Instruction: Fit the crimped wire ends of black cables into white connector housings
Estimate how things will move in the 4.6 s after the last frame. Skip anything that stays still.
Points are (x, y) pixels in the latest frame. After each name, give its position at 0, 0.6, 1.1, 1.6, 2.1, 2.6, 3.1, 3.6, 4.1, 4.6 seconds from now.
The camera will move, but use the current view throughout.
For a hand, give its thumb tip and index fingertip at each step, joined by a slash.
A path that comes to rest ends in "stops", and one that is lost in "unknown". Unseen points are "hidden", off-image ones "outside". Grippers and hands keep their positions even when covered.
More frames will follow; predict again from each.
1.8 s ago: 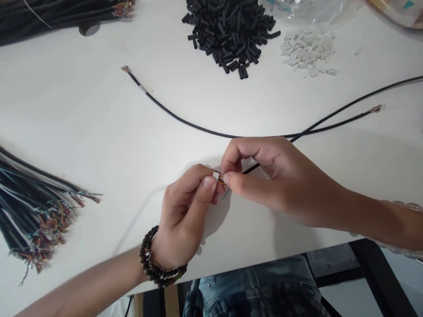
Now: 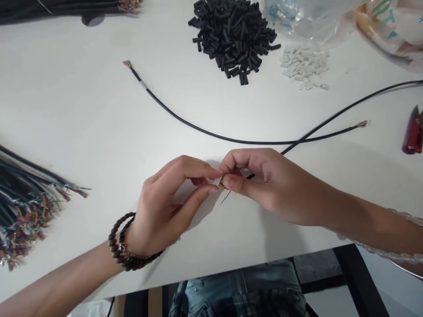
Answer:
black cable with crimped wires: (329, 120) (323, 127) (317, 131) (324, 127) (320, 131) (324, 134) (314, 136) (312, 134) (304, 135) (304, 137)
white connector housing: (217, 181) (221, 188) (218, 181) (215, 179) (215, 181) (215, 179) (210, 179) (211, 176) (211, 177) (208, 172)
left hand: (213, 192)/(225, 180) (227, 193)/(219, 200) (222, 188)/(223, 185) (221, 187)/(219, 179) (220, 189)/(220, 181) (220, 186)/(220, 182) (218, 182)/(216, 181) (221, 181)/(208, 178) (216, 179)/(189, 186) (210, 172)/(184, 173)
right hand: (217, 182)/(219, 192) (222, 184)/(226, 196) (218, 182)/(223, 191) (224, 179)/(227, 185) (218, 183)/(221, 186) (219, 179)/(221, 185) (220, 176)/(224, 190) (228, 171)/(224, 193) (231, 176)/(225, 191) (219, 175)/(216, 183)

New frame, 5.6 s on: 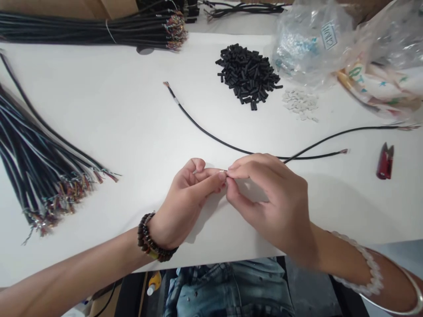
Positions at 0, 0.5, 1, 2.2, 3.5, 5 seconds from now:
black cable with crimped wires: (309, 148) (311, 157) (308, 159) (303, 157) (306, 163) (308, 157)
white connector housing: (222, 173) (226, 184) (232, 187) (232, 190) (233, 205) (238, 198)
left hand: (225, 173)/(201, 173) (236, 187)/(203, 179) (234, 190)/(203, 182) (237, 191)/(211, 180) (240, 207)/(213, 197) (244, 200)/(216, 183)
right hand: (235, 177)/(232, 185) (238, 192)/(236, 199) (244, 194)/(237, 201) (246, 195)/(242, 197) (248, 214)/(248, 220) (248, 206)/(245, 209)

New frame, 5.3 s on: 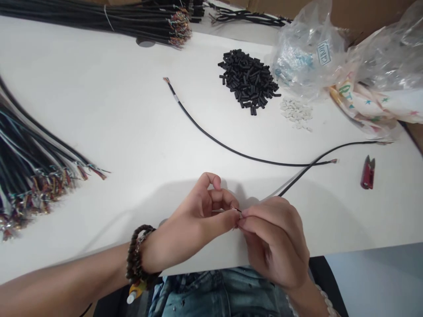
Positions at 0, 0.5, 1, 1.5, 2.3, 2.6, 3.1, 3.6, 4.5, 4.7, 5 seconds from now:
white connector housing: (236, 210) (233, 211) (236, 212) (242, 211) (238, 204) (237, 200) (241, 196) (245, 192) (237, 194) hidden hidden
left hand: (249, 213)/(220, 195) (245, 219)/(212, 193) (239, 212)/(212, 205) (240, 210)/(214, 189) (238, 204)/(213, 181) (238, 201)/(212, 180) (236, 199)/(238, 203) (236, 200)/(241, 208) (229, 197)/(236, 204) (226, 197)/(234, 204) (226, 198)/(235, 205)
right hand: (246, 222)/(239, 228) (245, 219)/(239, 222) (247, 215)/(246, 217) (245, 210)/(247, 215) (245, 208)/(248, 216) (242, 212)/(246, 215) (246, 203)/(248, 209) (248, 205)/(245, 212) (242, 206)/(240, 212) (242, 199)/(239, 208) (245, 200)/(238, 207)

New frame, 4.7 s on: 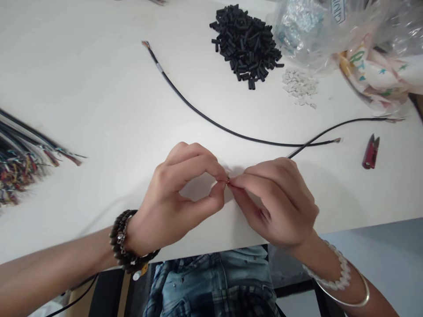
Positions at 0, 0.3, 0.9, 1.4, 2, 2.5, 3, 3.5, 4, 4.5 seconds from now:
black cable with crimped wires: (307, 144) (305, 145) (306, 146) (311, 144) (309, 143) (310, 142) (309, 145) (315, 147) (312, 146) (311, 145)
white connector housing: hidden hidden hidden hidden hidden (231, 180) (233, 179) (236, 188) (233, 186) (231, 181)
left hand: (217, 181)/(225, 188) (217, 182)/(226, 189) (219, 183)/(229, 195) (226, 190)/(234, 203) (222, 184)/(229, 196) (226, 179)/(232, 193) (230, 183)/(230, 197) (226, 189)/(236, 201) (224, 185)/(234, 198) (222, 182)/(230, 190)
right hand: (235, 182)/(232, 191) (238, 184)/(230, 191) (235, 186)/(235, 187) (241, 192)/(235, 199) (239, 191)/(239, 200) (243, 187)/(247, 199) (241, 185)/(245, 195) (240, 187)/(242, 196) (237, 187)/(237, 194) (238, 183)/(232, 177)

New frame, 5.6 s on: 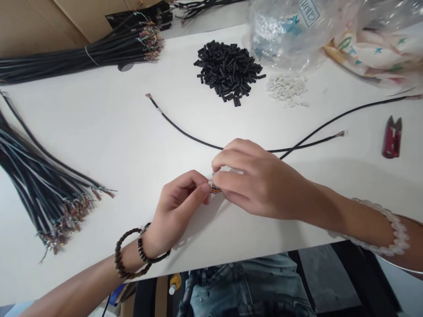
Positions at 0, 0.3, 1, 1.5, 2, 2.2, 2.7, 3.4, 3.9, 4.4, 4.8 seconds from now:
black cable with crimped wires: (312, 134) (293, 137) (288, 141) (284, 144) (280, 146) (281, 148) (289, 142) (288, 140) (285, 143) (280, 146) (280, 146)
white connector housing: (210, 183) (207, 181) (209, 181) (208, 178) (209, 180) (210, 181) (205, 176) stops
left hand: (209, 182)/(209, 199) (208, 180)/(207, 199) (208, 179)/(209, 195) (208, 178)/(210, 192) (211, 179)/(210, 196) (211, 179)/(210, 196) (208, 176)/(209, 189) (205, 177)/(211, 183) (208, 175)/(212, 183) (206, 175)/(212, 186) (209, 176)/(214, 186)
right hand: (220, 178)/(221, 187) (221, 183)/(221, 194) (215, 182)/(217, 190) (214, 178)/(213, 183) (217, 180)/(217, 187) (216, 180)/(217, 185) (226, 159)/(216, 166) (230, 178)/(222, 185) (223, 166)/(212, 173) (213, 174)/(205, 181) (216, 172)/(215, 185)

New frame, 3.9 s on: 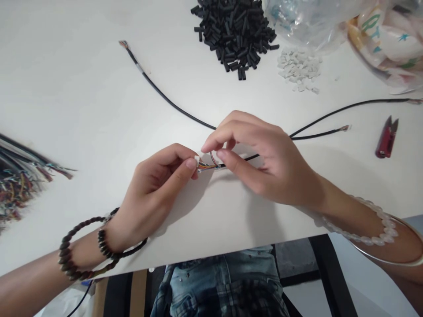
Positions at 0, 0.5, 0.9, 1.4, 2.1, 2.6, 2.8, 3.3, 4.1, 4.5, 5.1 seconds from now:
black cable with crimped wires: (308, 126) (304, 129) (304, 130) (302, 130) (302, 132) (305, 130) (307, 128) (305, 131) (327, 135) (312, 141) (305, 140)
white connector housing: (197, 159) (196, 161) (199, 160) (200, 164) (200, 166) (199, 166) (199, 164) (202, 164) (212, 180) hidden hidden
left hand: (200, 160)/(204, 170) (197, 160)/(204, 175) (201, 162)/(206, 175) (203, 163)/(203, 182) (203, 165)/(201, 185) (202, 166)/(201, 189) (201, 166)/(201, 188) (200, 166)/(201, 186) (211, 185)/(209, 197) (209, 188)/(205, 200) (205, 196)/(199, 204)
right hand: (220, 151)/(207, 157) (207, 160)/(197, 167) (211, 157)/(208, 173) (220, 153)/(213, 171) (217, 151)/(214, 170) (224, 155)/(215, 169) (219, 159)/(215, 168) (202, 167)/(222, 173) (219, 184)/(233, 192) (216, 189)/(234, 195) (209, 197)/(235, 197)

